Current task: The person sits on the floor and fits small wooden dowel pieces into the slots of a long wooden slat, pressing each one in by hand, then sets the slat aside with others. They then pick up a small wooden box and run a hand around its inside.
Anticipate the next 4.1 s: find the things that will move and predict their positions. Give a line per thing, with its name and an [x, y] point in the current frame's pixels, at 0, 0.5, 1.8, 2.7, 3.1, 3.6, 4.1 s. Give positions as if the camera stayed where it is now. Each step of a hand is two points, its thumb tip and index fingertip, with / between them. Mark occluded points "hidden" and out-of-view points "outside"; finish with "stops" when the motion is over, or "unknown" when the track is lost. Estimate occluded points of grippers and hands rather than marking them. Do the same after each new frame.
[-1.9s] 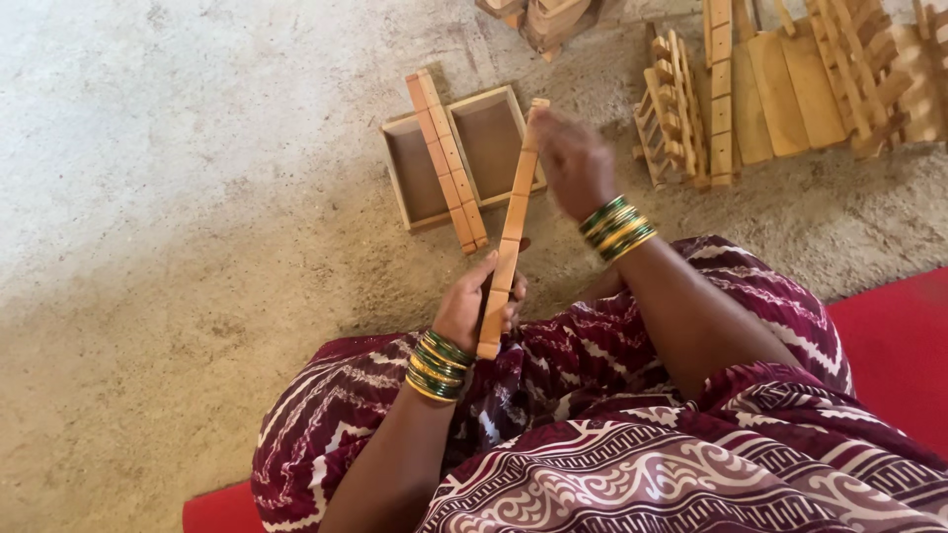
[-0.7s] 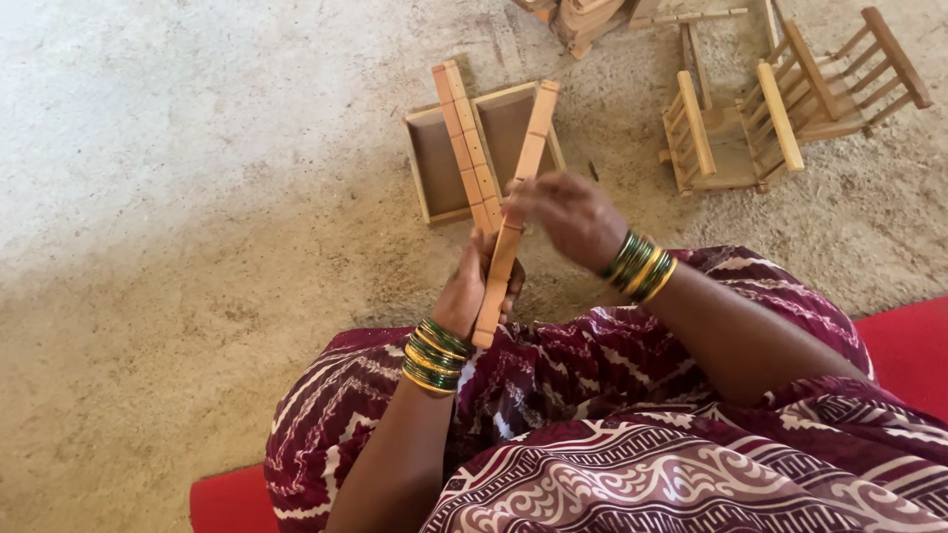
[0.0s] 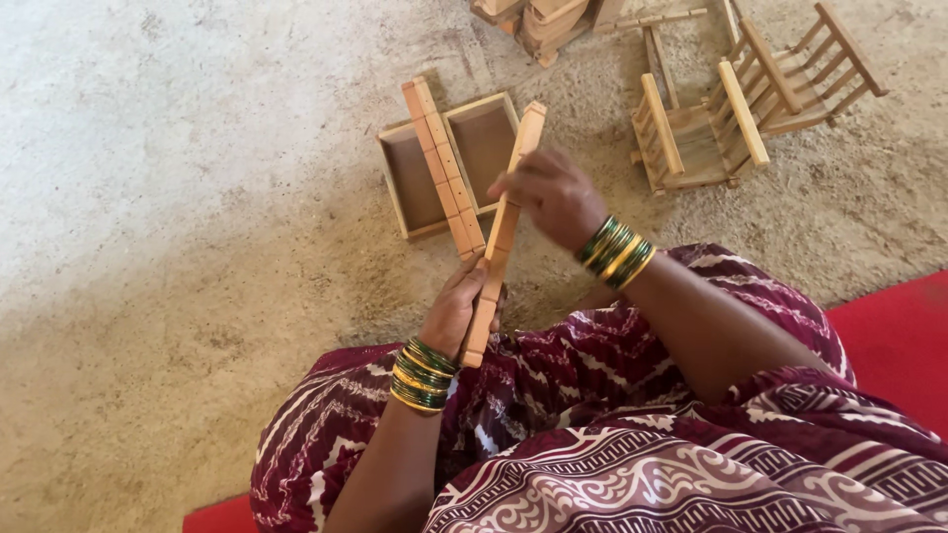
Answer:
long grooved wooden slat: [502, 234] [459, 232] [481, 231] [492, 238] [503, 241] [481, 231] [484, 230]
small reddish sandpaper scrap: hidden [447, 209] hidden hidden [527, 129] hidden hidden
left hand: [481, 271]/[493, 254] [450, 261]/[460, 241] [468, 273]/[471, 235] [480, 297]/[478, 238] [483, 300]/[484, 241] [477, 287]/[474, 242] [478, 294]/[474, 241]
right hand: [509, 183]/[502, 193] [464, 201]/[455, 204] [497, 158]/[489, 162] [526, 145]/[516, 149] [537, 126]/[531, 131] [492, 178]/[495, 183] [502, 157]/[492, 170]

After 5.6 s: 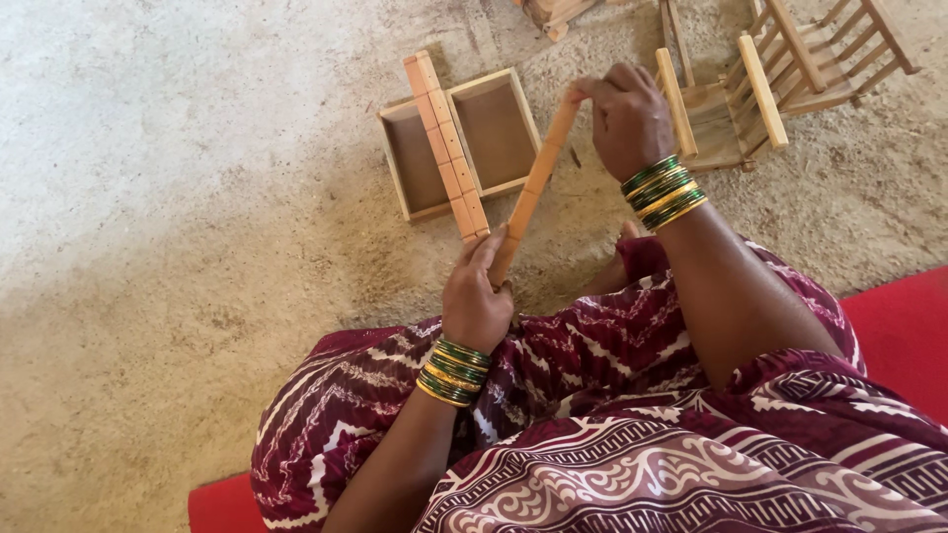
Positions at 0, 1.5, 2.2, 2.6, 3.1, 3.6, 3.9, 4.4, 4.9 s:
long grooved wooden slat: [526, 207] [471, 199] [477, 194] [501, 196] [497, 203] [478, 200] [489, 203] [502, 205] [498, 208]
small reddish sandpaper scrap: [575, 92] [469, 222] [506, 169] [528, 138] hidden hidden hidden hidden hidden
left hand: [500, 287]/[499, 226] [457, 231]/[462, 208] [462, 236]/[464, 208] [487, 243]/[489, 206] [497, 246]/[490, 210] [467, 234]/[474, 208] [482, 239]/[484, 207] [482, 242]/[489, 211] [487, 238]/[493, 214]
right hand: [594, 91]/[581, 90] [470, 222]/[470, 218] [474, 238]/[472, 237] [534, 131]/[534, 130] [505, 177]/[490, 179] [473, 212]/[463, 206] [484, 183]/[482, 173] [489, 178]/[492, 175] [502, 165]/[504, 163]

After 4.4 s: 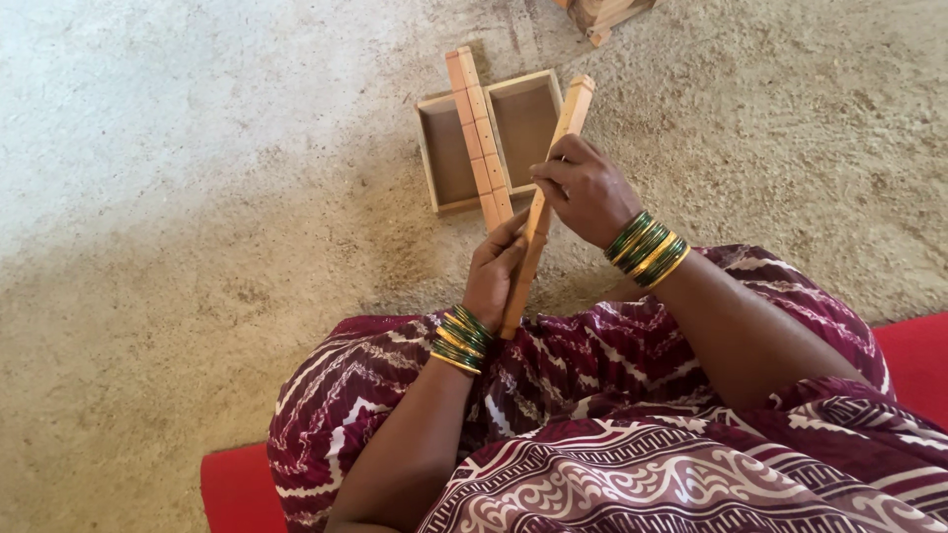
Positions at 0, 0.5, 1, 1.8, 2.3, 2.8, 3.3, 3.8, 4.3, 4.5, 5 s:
long grooved wooden slat: [544, 207] [539, 210] [541, 207] [546, 211] [544, 210] [542, 211] [502, 201] [472, 183] [541, 204] [531, 214] [551, 235]
small reddish sandpaper scrap: hidden hidden hidden hidden hidden [568, 134] [568, 144] [568, 155] [567, 167] hidden hidden
left hand: [522, 241]/[530, 212] [527, 238]/[533, 215] [533, 237]/[533, 213] [551, 252]/[536, 221] [541, 244]/[535, 217] [537, 244]/[533, 215] [487, 229]/[499, 206] [458, 216]/[473, 190] [518, 236]/[536, 212] [514, 240]/[530, 212] [544, 276]/[540, 223]
right hand: [535, 181]/[537, 178] [549, 169]/[550, 168] [559, 165]/[550, 168] [576, 140]/[576, 135] [574, 143]/[574, 142] [577, 139]/[578, 136] [504, 227]/[516, 237] [493, 324]/[478, 316] [575, 172]/[575, 174] [534, 239]/[534, 238] [595, 171]/[591, 172]

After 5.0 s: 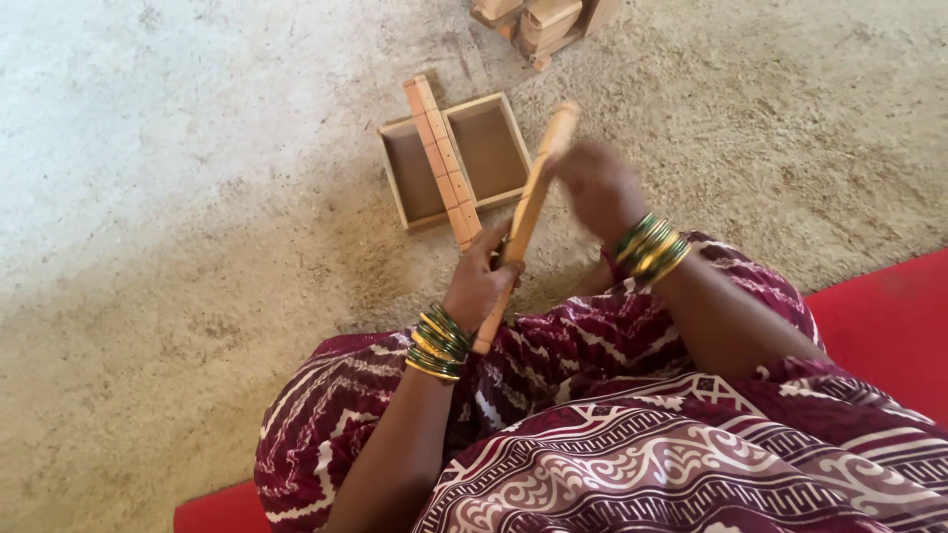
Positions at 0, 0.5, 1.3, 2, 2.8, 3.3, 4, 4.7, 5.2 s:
long grooved wooden slat: [523, 227] [517, 232] [516, 229] [513, 213] [518, 204] [512, 210] [511, 200] [522, 206] [521, 197]
small reddish sandpaper scrap: hidden hidden hidden hidden [548, 143] hidden hidden hidden [530, 162]
left hand: [520, 267]/[511, 216] [520, 278]/[513, 223] [523, 279]/[511, 212] [524, 265]/[505, 201] [511, 270]/[501, 202] [492, 272]/[502, 204] [502, 253]/[491, 194] [530, 256]/[508, 198] [528, 252]/[508, 202]
right hand: [560, 162]/[556, 165] [569, 135]/[564, 137] [548, 154]/[548, 148] [567, 154]/[563, 155] [547, 150]/[549, 146] [545, 157]/[544, 154] [526, 182]/[529, 180] [533, 170]/[536, 168] [536, 165]/[535, 158]

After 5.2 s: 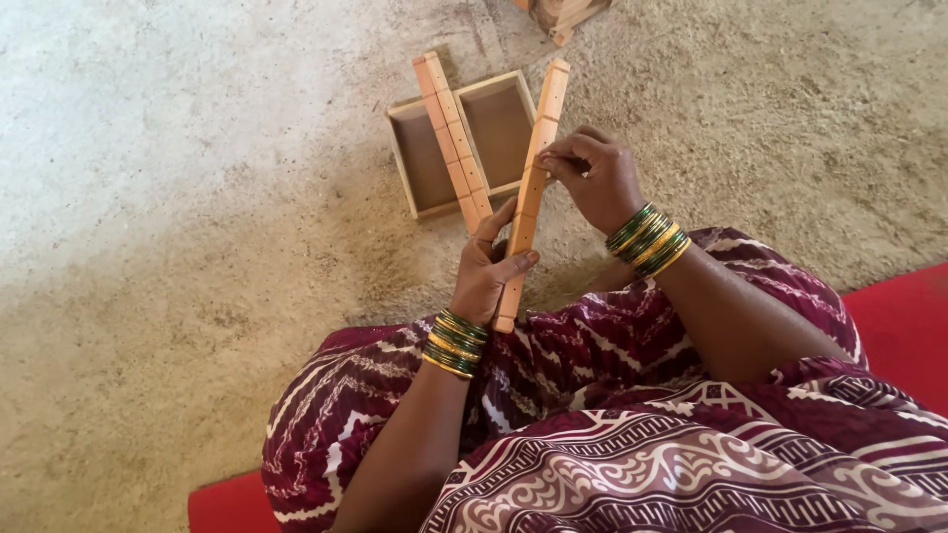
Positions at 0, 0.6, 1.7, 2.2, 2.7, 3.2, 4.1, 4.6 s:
long grooved wooden slat: [530, 195] [530, 196] [546, 201] [510, 197] stops
small reddish sandpaper scrap: [541, 158] [540, 165] hidden [520, 194] [509, 207] [518, 204] hidden hidden
left hand: [536, 255]/[516, 200] [536, 261]/[516, 199] [515, 266]/[533, 206] [525, 250]/[497, 201] [526, 253]/[500, 203] [533, 267]/[508, 205] [528, 273]/[507, 208] [535, 266]/[496, 203]
right hand: [547, 162]/[546, 155] [549, 168]/[548, 165] [529, 183]/[534, 179] [527, 196]/[530, 193] [519, 210]/[518, 201] [525, 206]/[527, 199] [520, 216]/[523, 211] [515, 220]/[518, 217]

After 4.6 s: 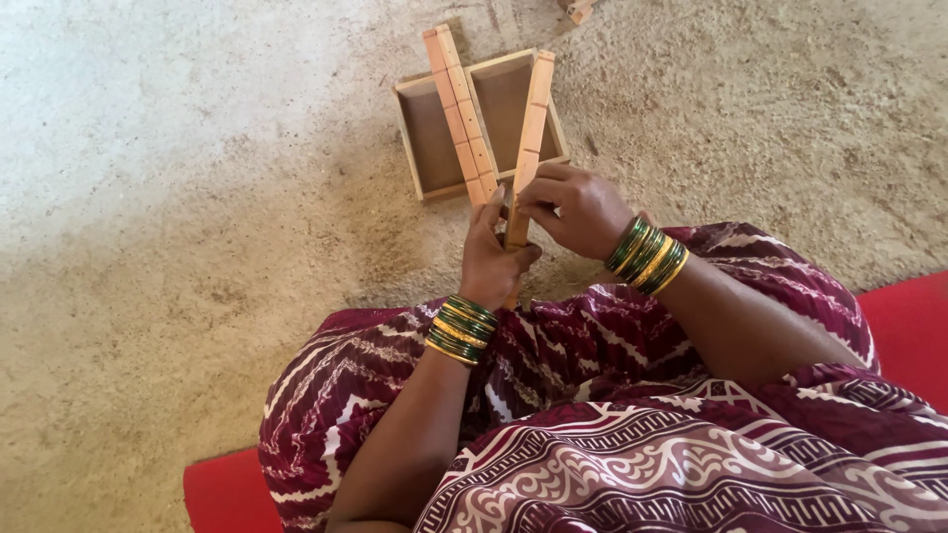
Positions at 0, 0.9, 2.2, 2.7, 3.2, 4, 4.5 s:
long grooved wooden slat: [526, 178] [556, 183] [530, 183] [571, 183] [569, 202] [561, 198] [540, 189]
left hand: [544, 251]/[505, 184] [553, 263]/[532, 197] [523, 251]/[509, 197] [554, 263]/[544, 199] [552, 259]/[560, 220] [545, 242]/[560, 223] [524, 224]/[541, 219]
right hand: [526, 203]/[528, 200] [573, 125]/[572, 128] [577, 126]/[553, 115] [661, 52]/[643, 40] [664, 53]/[639, 74] [637, 67]/[617, 73] [589, 98]/[588, 101]

